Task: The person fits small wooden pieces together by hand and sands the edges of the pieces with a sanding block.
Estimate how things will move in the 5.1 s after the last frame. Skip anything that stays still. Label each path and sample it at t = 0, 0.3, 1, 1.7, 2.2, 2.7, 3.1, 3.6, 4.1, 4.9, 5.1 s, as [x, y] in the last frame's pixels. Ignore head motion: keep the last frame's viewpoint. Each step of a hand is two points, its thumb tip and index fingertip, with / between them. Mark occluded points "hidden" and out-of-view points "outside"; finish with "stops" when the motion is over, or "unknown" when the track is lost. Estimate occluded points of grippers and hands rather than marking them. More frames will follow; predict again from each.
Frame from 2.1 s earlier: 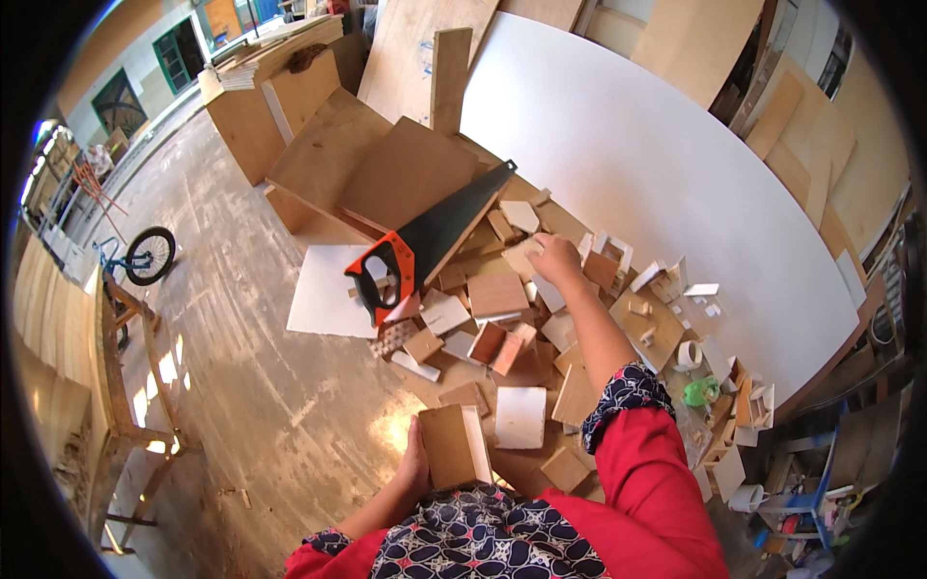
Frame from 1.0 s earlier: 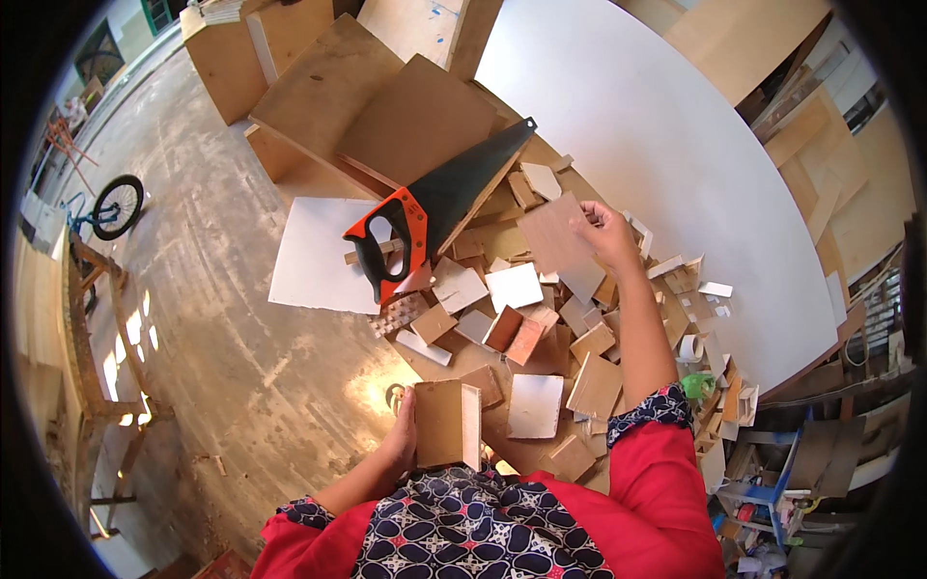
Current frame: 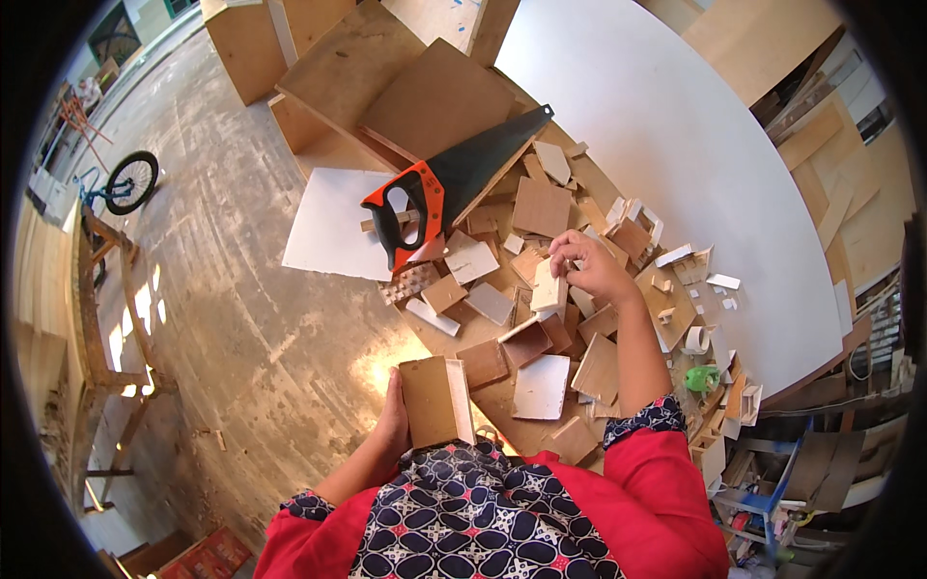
brown rectangular board: [426, 401] [424, 400] [414, 397] [405, 397] [424, 398] [427, 397] [430, 400] [454, 400] [466, 408] [474, 440] [466, 434]
narrow pale wooden panel: [461, 401] [457, 398] [447, 396] [439, 394] [457, 397] [459, 394] [462, 398] [488, 398] [501, 409] [512, 436] [507, 434]
small cream square block: [549, 287] [550, 269] [589, 248] stops
dark brown wooden tile: [482, 363] [482, 363] [482, 363] [553, 349] [613, 322] stops
white square tile: hidden hidden hidden hidden hidden hidden [553, 293] [543, 348] [550, 361] [488, 396] [496, 393]
left hand: [392, 367]/[434, 369] [389, 367]/[431, 368] [378, 366]/[431, 373] [366, 367]/[414, 368] [386, 365]/[433, 370] [390, 363]/[437, 366] [394, 366]/[442, 370] [417, 361]/[463, 367] [435, 368]/[480, 378] stops
right hand: [571, 278]/[558, 274] [578, 265]/[565, 258] [579, 255]/[590, 233] [558, 368]/[551, 331] [527, 338]/[536, 290] [532, 314]/[540, 296] [574, 275]/[570, 277] [568, 321]/[556, 326] [574, 353]/[563, 338] [517, 393]/[512, 379] [523, 390]/[517, 375]

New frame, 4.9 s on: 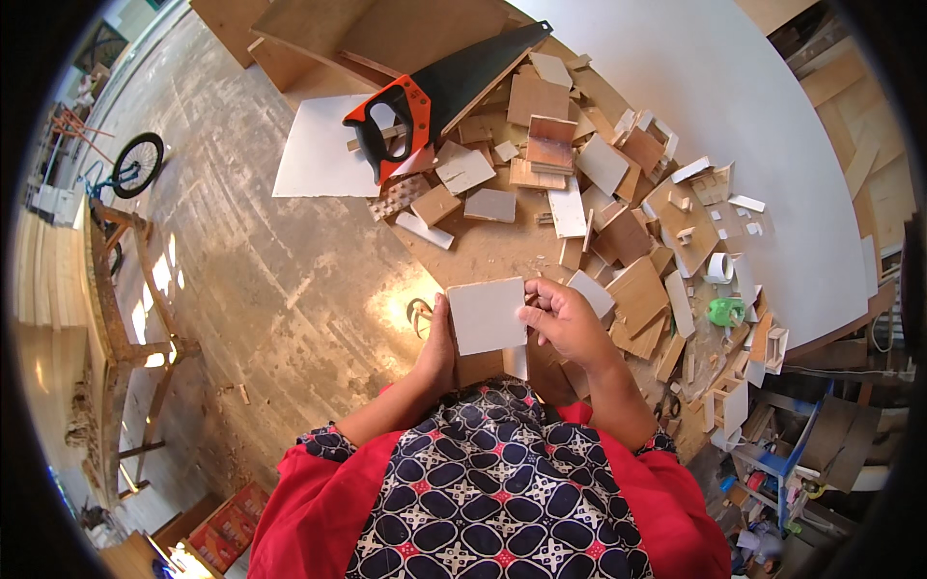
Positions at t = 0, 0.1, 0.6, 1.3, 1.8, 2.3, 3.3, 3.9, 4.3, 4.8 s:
brown rectangular board: [475, 366] [466, 360] [469, 368] [472, 377] [480, 323] [468, 310] [481, 334] [489, 316] [478, 348] [468, 380]
narrow pale wooden panel: [516, 362] [511, 360] [511, 367] [509, 379] [520, 354] [505, 306] hidden hidden hidden [504, 376]
white square tile: [487, 316] [495, 312] [490, 318] [489, 331] [474, 372] [466, 370] [554, 205] stops
white rectangular tile: [589, 294] [589, 294] [589, 294] [589, 294] [589, 294] [589, 294] [535, 359] [512, 378] [500, 363] [500, 318]
left hand: [435, 292]/[489, 298] [432, 292]/[484, 298] [437, 291]/[486, 299] [441, 294]/[488, 306] [440, 310]/[491, 314] [436, 293]/[488, 306] [467, 289]/[512, 314] [468, 303]/[516, 334] [455, 297]/[505, 323] [453, 297]/[491, 310]
right hand: [517, 311]/[513, 297] [524, 308]/[518, 292] [523, 313]/[514, 271] [524, 332]/[511, 292] [529, 356]/[520, 321] [481, 392]/[459, 324] [556, 324]/[547, 312] [521, 344]/[510, 329] [512, 324]/[500, 313] [526, 282]/[515, 273]

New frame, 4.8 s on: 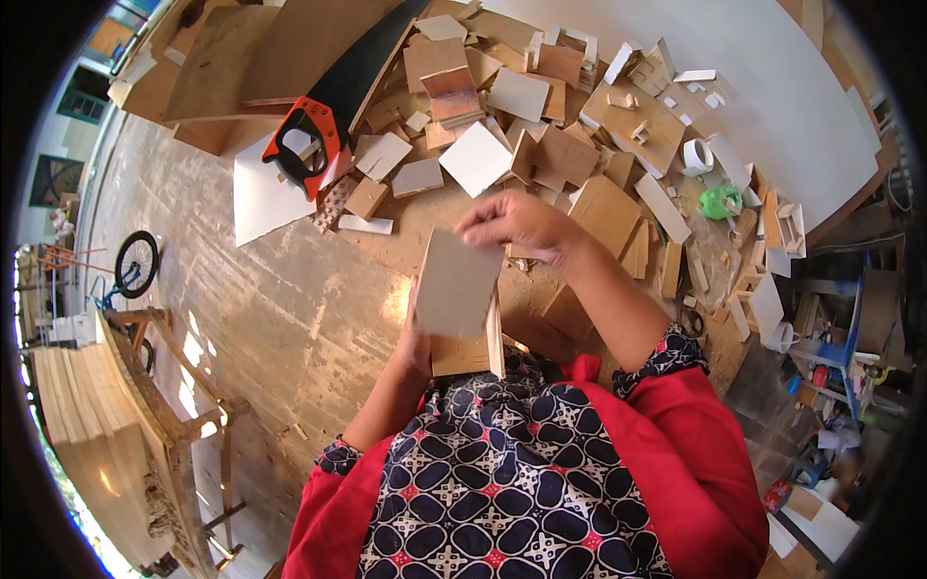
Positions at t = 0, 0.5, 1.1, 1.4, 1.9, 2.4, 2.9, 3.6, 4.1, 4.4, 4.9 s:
brown rectangular board: [458, 353] [447, 308] [463, 301] [472, 288] [450, 226] [474, 269] [507, 274] [556, 294] [555, 310] [567, 329] [615, 361]
narrow pale wooden panel: [494, 339] [487, 297] [501, 283] [516, 276] [620, 275] [615, 340] [627, 325] [603, 299] [600, 316] [614, 333] [655, 350]
white rectangular tile: [458, 282] [471, 200] stops
left hand: [414, 277]/[463, 278] [403, 274]/[454, 270] [419, 266]/[473, 262] [434, 253]/[479, 251] [439, 205]/[438, 199] [461, 246]/[462, 237] [494, 260]/[499, 249] [543, 292]/[547, 265] [559, 310]/[561, 291] [572, 329]/[572, 307] [623, 369]/[626, 342]
right hand: [469, 239]/[459, 234] [492, 276]/[491, 242] [513, 323]/[518, 288] [531, 303]/[532, 272] [629, 290]/[620, 283] [629, 350]/[636, 349] [635, 335]/[638, 326] [612, 319]/[621, 291] [600, 347]/[615, 301] [612, 388]/[627, 331] [640, 394]/[654, 369]

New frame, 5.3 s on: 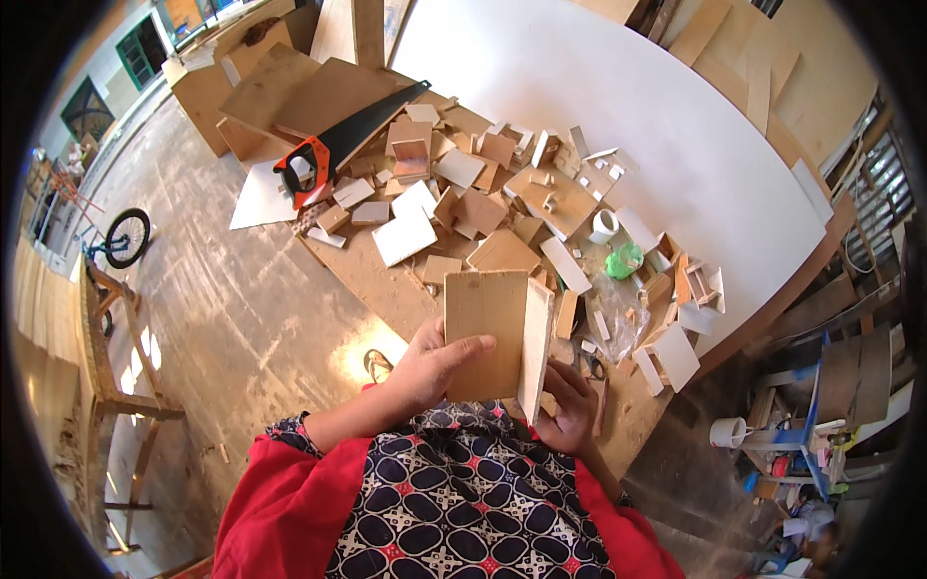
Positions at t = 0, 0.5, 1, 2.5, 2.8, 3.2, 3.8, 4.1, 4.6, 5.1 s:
brown rectangular board: [484, 333] [487, 328] [491, 334] [444, 339] [445, 341] [452, 334] [448, 335] [447, 331] [421, 294] [385, 227]
narrow pale wooden panel: [536, 349] [534, 341] [543, 353] [476, 334] [479, 334] [486, 330] [480, 333] [478, 330] [462, 302] [491, 303]
left hand: [487, 342]/[497, 326] [489, 327]/[497, 313] [489, 347]/[499, 322] [438, 335]/[460, 327] [438, 337]/[458, 330] [447, 329]/[454, 325] [452, 343]/[456, 331] [454, 337]/[459, 330] [426, 289]/[429, 286] [389, 230]/[378, 189]
right hand: [523, 395]/[529, 361] [519, 392]/[530, 355] [526, 390]/[524, 372] [487, 377]/[485, 344] [489, 376]/[485, 340] [496, 364]/[493, 333] [486, 376]/[493, 353] [478, 375]/[488, 348] [462, 328]/[461, 308] [487, 328]/[495, 312]

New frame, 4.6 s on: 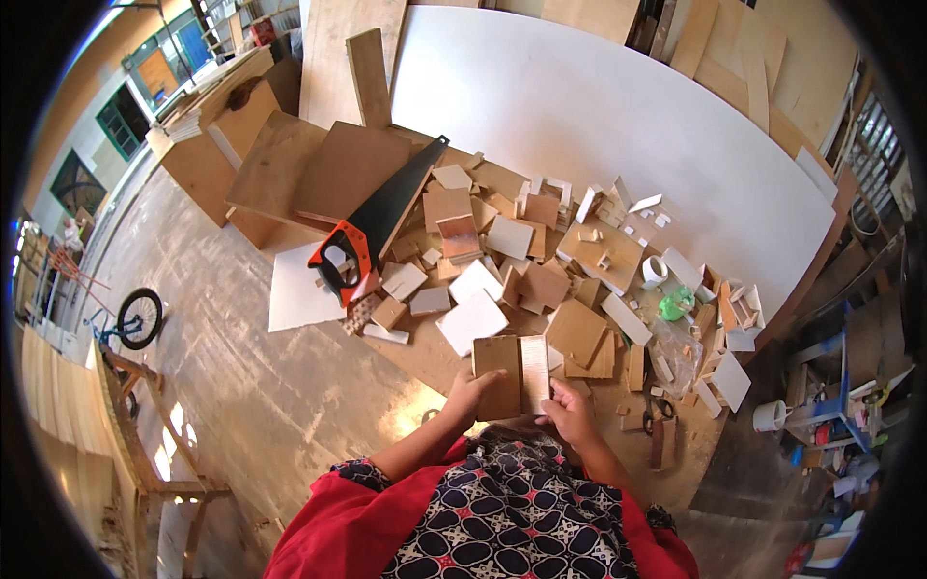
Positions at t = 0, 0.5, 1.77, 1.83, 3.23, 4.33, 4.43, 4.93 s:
brown rectangular board: [497, 376] [442, 312] stops
narrow pale wooden panel: [535, 373] [557, 366] [606, 419] stops
tan board with white back: [575, 331] [575, 331] [567, 339] [570, 340] [617, 379] [595, 357] [593, 377] [579, 373]
dark brown sanding block: [663, 443] [663, 443] [663, 443] [663, 443] [658, 381] [616, 373] [646, 353] [608, 397]
left hand: [500, 370]/[499, 364] [446, 313]/[423, 270] [454, 342]/[447, 297] [468, 347]/[464, 302] [590, 402]/[610, 382] [573, 405]/[596, 372] [572, 412]/[586, 378] [554, 416]/[574, 401]
right hand: [542, 400]/[535, 380] [564, 395]/[566, 377] [586, 344]/[602, 328] [585, 345]/[603, 329] [636, 402]/[667, 372] [598, 397]/[616, 360] [621, 372]/[641, 339] [584, 420]/[606, 377]

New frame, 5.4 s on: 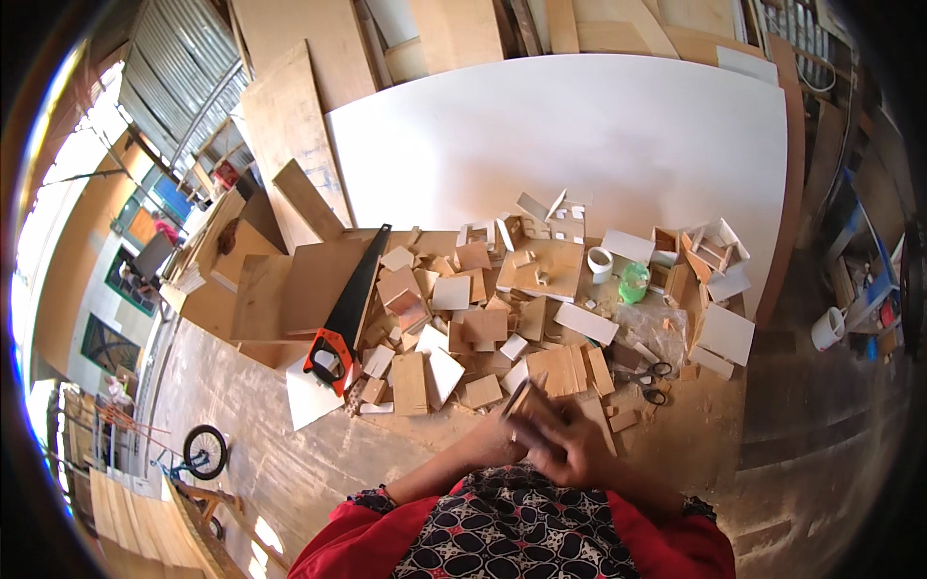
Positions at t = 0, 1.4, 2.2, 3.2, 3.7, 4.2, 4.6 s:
tan board with white back: [519, 404] [508, 420] [420, 494] [370, 563] [378, 557] [381, 562] [370, 561]
dark brown sanding block: [535, 421] [535, 402] [427, 469] [337, 558] [357, 539] [347, 568] [333, 549]
left hand: [533, 443]/[548, 396] [510, 453]/[505, 383] [430, 520]/[409, 456] [388, 574]/[369, 531] [399, 577]/[388, 543] [402, 573]/[398, 546] [391, 578]/[371, 542]
right hand: [537, 453]/[522, 411] [536, 427]/[522, 387] [445, 516]/[408, 489] [364, 572]/[332, 546] [379, 561]/[349, 534] [369, 578]/[335, 554] [357, 571]/[329, 544]

